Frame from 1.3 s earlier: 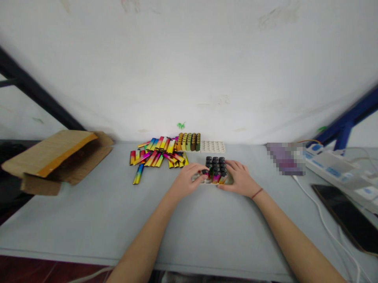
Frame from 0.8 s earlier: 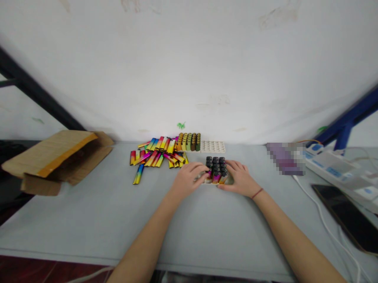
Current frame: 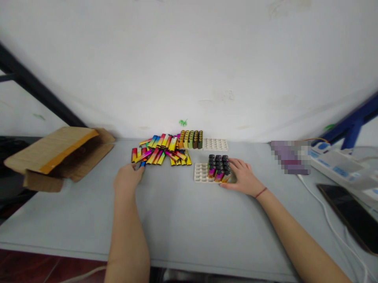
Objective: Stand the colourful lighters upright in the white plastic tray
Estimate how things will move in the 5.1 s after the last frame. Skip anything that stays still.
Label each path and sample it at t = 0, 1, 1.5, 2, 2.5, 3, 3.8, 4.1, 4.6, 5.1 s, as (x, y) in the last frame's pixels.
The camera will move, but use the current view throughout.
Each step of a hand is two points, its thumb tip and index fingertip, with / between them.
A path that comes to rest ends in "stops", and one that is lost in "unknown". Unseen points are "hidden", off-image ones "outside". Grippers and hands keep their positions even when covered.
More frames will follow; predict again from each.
blue and yellow lighter: (142, 167) (180, 158) (184, 165) (186, 166) (187, 166) (206, 169) (211, 174) stops
magenta and yellow lighter: (143, 156) (143, 156) (143, 156) (143, 156) (143, 156) (143, 156) (143, 156) (143, 156) (142, 156) (170, 150)
left hand: (143, 166)/(138, 167) (183, 156)/(180, 155) (182, 157)/(186, 170) (182, 157)/(186, 170) (183, 157)/(187, 170) (206, 169)/(208, 166) (212, 178)/(214, 172) (172, 154)/(174, 150) (146, 156)/(144, 154) (168, 147)/(171, 151)

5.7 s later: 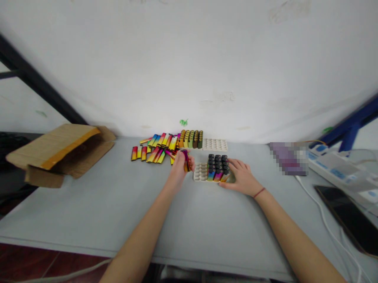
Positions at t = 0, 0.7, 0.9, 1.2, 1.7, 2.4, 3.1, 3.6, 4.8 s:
magenta and yellow lighter: (185, 160) (183, 165) (184, 166) (182, 165) (188, 163) (201, 162) (204, 160) stops
left hand: (184, 149)/(189, 153) (181, 156)/(184, 170) (182, 158)/(186, 170) (181, 157)/(185, 170) (185, 154)/(190, 160) (200, 162)/(202, 156) (186, 154)/(189, 145) (146, 151)/(147, 149) (141, 152)/(142, 147)

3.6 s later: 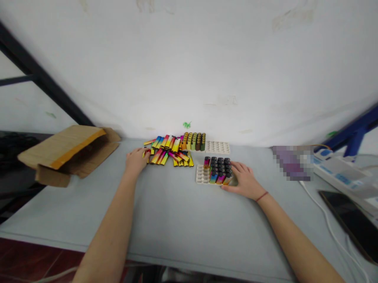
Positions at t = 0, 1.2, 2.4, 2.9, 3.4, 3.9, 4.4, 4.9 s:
red and yellow lighter: hidden (141, 151) (183, 160) (184, 162) (202, 164) (206, 167) stops
gold and yellow lighter: (144, 154) (144, 154) (144, 154) (144, 154) (144, 154) (144, 154) (144, 154) (148, 161)
left hand: (149, 152)/(150, 150) (145, 153)/(145, 149) (181, 152)/(185, 165) (182, 153)/(187, 164) (202, 164)/(204, 160) (206, 168)/(208, 162) (204, 165)/(205, 160) (152, 159)/(149, 163)

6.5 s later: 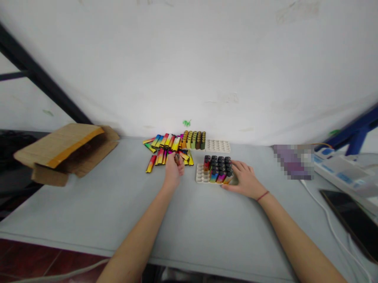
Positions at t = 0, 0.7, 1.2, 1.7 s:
gold and yellow lighter: (177, 159) (180, 161) (190, 163) (202, 166)
left hand: (176, 153)/(179, 163) (178, 153)/(181, 165) (188, 155)/(192, 162) (204, 167)/(205, 163)

